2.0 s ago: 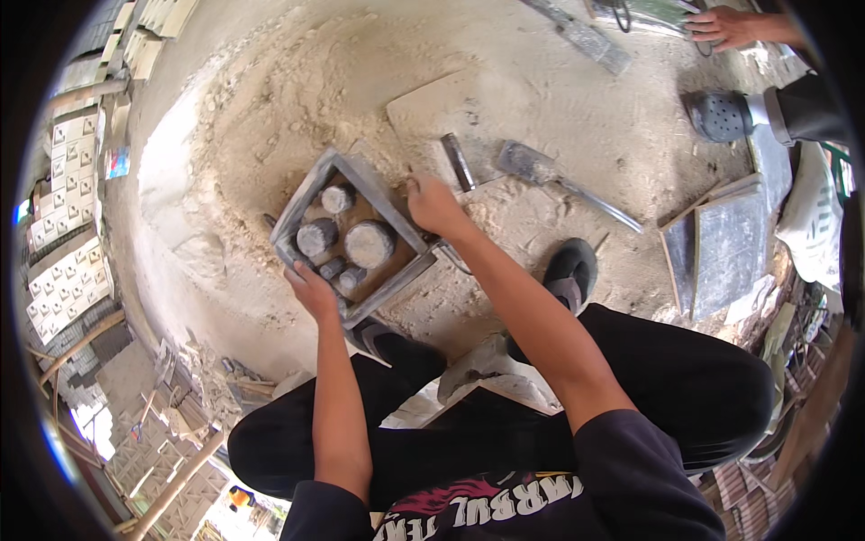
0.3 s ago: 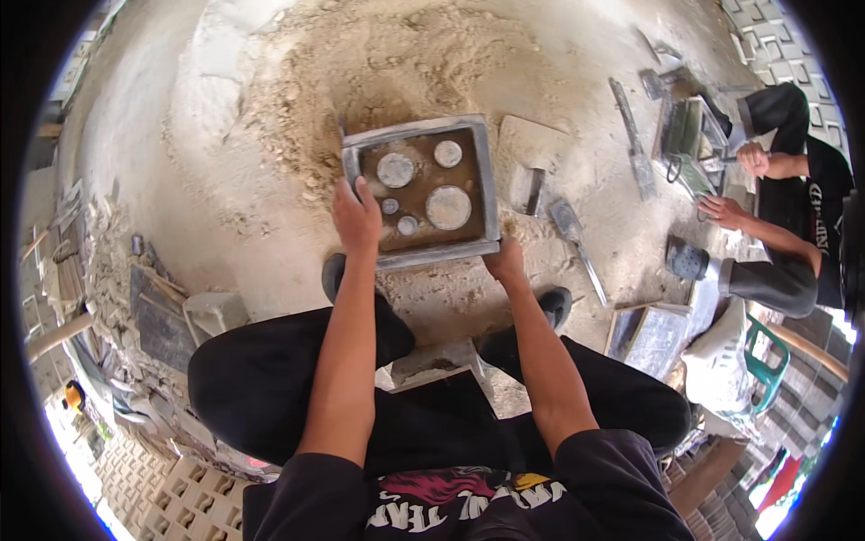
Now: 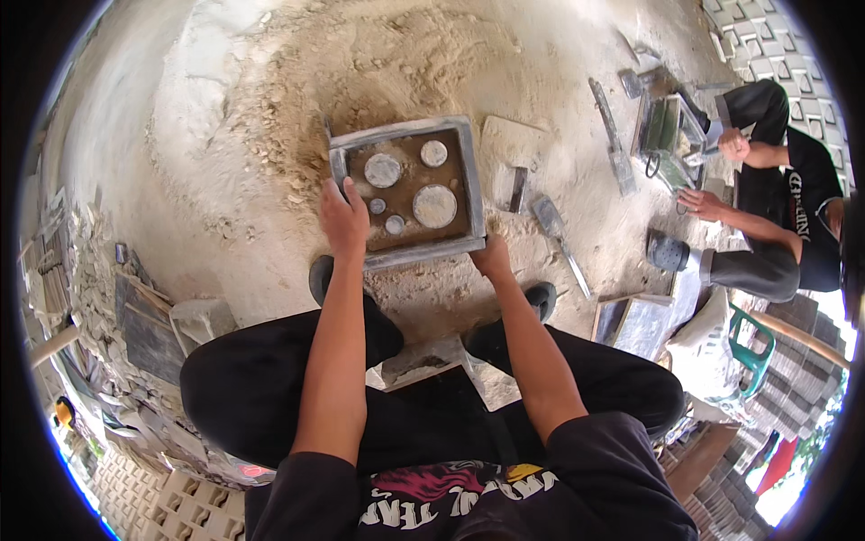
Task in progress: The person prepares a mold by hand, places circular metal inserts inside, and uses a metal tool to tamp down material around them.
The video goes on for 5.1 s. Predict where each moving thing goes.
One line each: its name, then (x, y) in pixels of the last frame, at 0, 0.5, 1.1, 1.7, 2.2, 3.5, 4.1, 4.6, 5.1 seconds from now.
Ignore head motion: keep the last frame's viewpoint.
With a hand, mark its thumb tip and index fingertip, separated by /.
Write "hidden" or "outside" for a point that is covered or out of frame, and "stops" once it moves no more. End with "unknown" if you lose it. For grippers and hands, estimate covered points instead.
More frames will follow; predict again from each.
left hand: (350, 181)/(338, 183) (320, 144)/(326, 154) (343, 118)/(340, 132) (335, 110)/(330, 128) (344, 101)/(354, 134) (343, 105)/(354, 133) (325, 107)/(351, 123) (320, 110)/(346, 119) (314, 95)/(356, 112)
right hand: (466, 239)/(475, 243) (474, 173)/(481, 174) (464, 180)/(482, 182) (464, 181)/(480, 185) (468, 177)/(487, 180) (466, 178)/(487, 179) stops

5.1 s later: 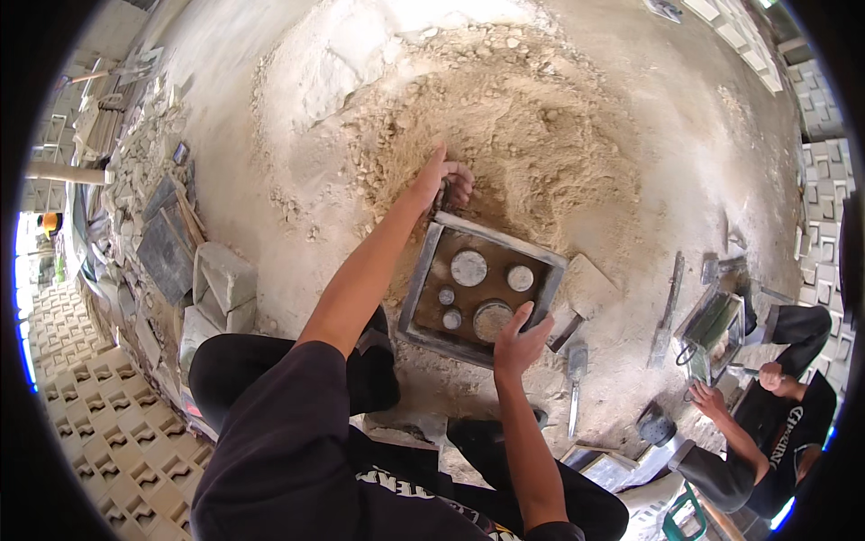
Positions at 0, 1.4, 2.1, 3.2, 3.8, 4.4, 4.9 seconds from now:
left hand: (439, 142)/(468, 181) (420, 224)/(419, 218) (431, 237)/(433, 233) (427, 234)/(422, 230) (423, 233)/(415, 228) (421, 231)/(418, 231) (413, 216)/(417, 234)
right hand: (528, 306)/(545, 312) (583, 235)/(561, 221) (574, 242)/(561, 244) (446, 213)/(445, 211) (460, 206)/(454, 205) (461, 158)/(458, 140) (542, 292)/(543, 304)

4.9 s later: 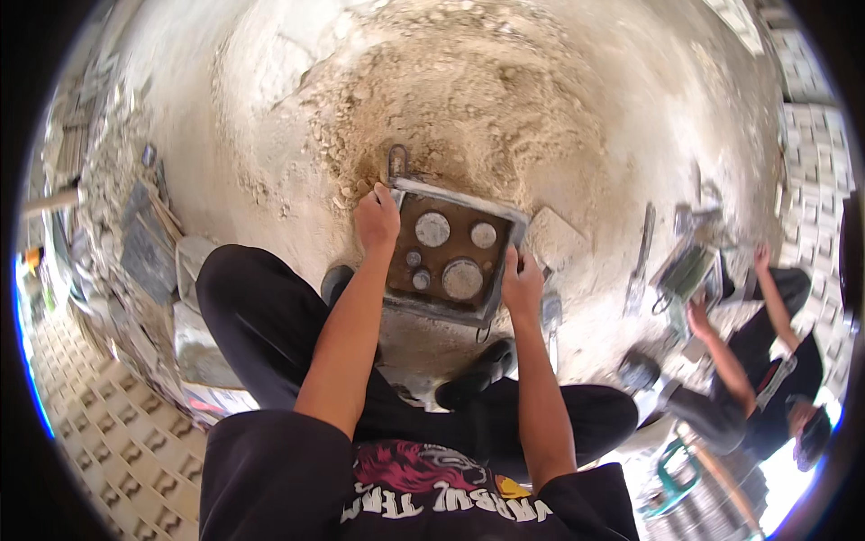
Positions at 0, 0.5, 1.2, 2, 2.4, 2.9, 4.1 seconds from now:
flat-headed metal tamper: (551, 325) (551, 325) (551, 325) (588, 309) (550, 305) (410, 163) (424, 141)
left hand: (380, 184)/(385, 201) (389, 204)/(386, 196) (388, 199)/(382, 184) (390, 201)/(379, 182) (394, 198)/(398, 197) (406, 215)/(404, 213) (404, 211)/(402, 211)
right hand: (511, 248)/(513, 260) (511, 242)/(511, 248) (542, 306)/(553, 304) (578, 307)/(581, 315) (535, 225)/(520, 246) (402, 132)/(398, 138) (411, 117)/(412, 120)

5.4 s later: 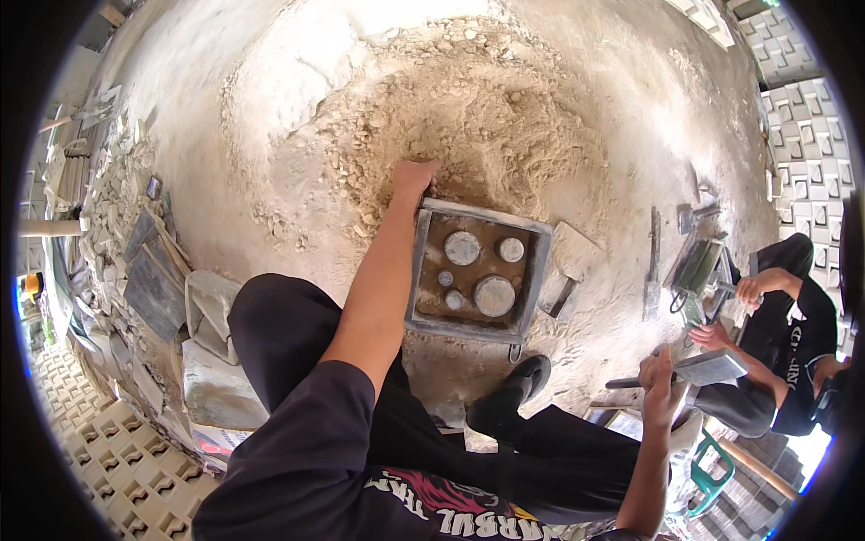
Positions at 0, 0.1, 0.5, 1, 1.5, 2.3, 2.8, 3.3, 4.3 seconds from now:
flat-headed metal tamper: (676, 373) (679, 374) (672, 403) outside hidden (614, 394) (611, 440) (611, 440) (629, 417)
left hand: (438, 163)/(434, 178) (438, 163)/(433, 178) (428, 150)/(423, 161) (515, 229)/(495, 192) unknown
right hand: (666, 351)/(655, 378) (666, 352)/(656, 380) (644, 349)/(630, 380) (622, 320)/(600, 334) (572, 334)/(565, 339) (583, 338)/(588, 340) (507, 326)/(518, 314) (559, 312)/(566, 309) (573, 326)/(577, 329)

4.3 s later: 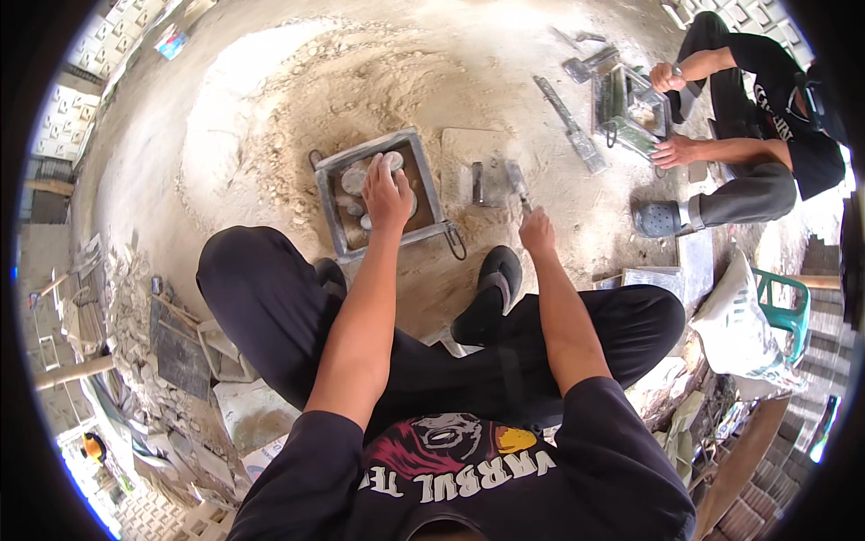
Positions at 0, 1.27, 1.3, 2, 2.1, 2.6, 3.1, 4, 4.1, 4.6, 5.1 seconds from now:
flat-headed metal tamper: (523, 197) (264, 184) (262, 185) (246, 108) (233, 93) (266, 65) (275, 70) (238, 73) (195, 58) (254, 67) (251, 68)
left hand: (400, 173)/(387, 157) (334, 203)/(345, 214) (331, 204)/(342, 214) (331, 197)/(348, 223) (329, 197)/(346, 226) (333, 202)/(345, 226) (333, 199)/(347, 222) (356, 177)/(337, 160) (374, 167)/(359, 148) (347, 196)/(335, 177) (345, 198)/(335, 179)
right hand: (525, 212)/(534, 214) (416, 108)/(418, 141) (422, 103)/(421, 136) (412, 131)/(422, 161) (419, 117)/(427, 151) (412, 110)/(412, 142) (414, 83)/(420, 115) (432, 110)/(434, 145) (423, 113)/(427, 146) (418, 105)/(419, 140) (423, 81)/(425, 115)

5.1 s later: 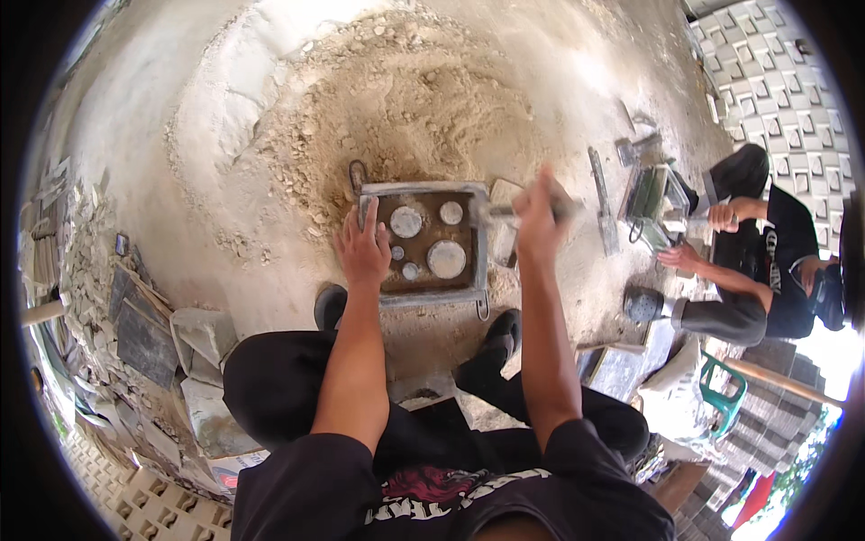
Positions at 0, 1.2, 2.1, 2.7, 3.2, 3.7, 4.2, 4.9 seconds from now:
flat-headed metal tamper: (522, 210) (513, 242) (504, 267) (502, 279) (517, 234) (517, 191) (507, 193) (517, 219)
left hand: (382, 226)/(374, 201) (358, 211)/(345, 221) (355, 217)/(358, 230) (357, 217)/(362, 229) (497, 115)/(465, 82) (431, 184)/(403, 135) (467, 216)/(442, 162) (471, 234)/(447, 174)
right hand: (546, 171)/(534, 209) (550, 209)/(536, 249) (526, 245)/(508, 276) (526, 261)/(508, 287) (536, 199)/(513, 226) (522, 156)/(512, 186) (512, 162)/(500, 188) (507, 193)/(497, 218)

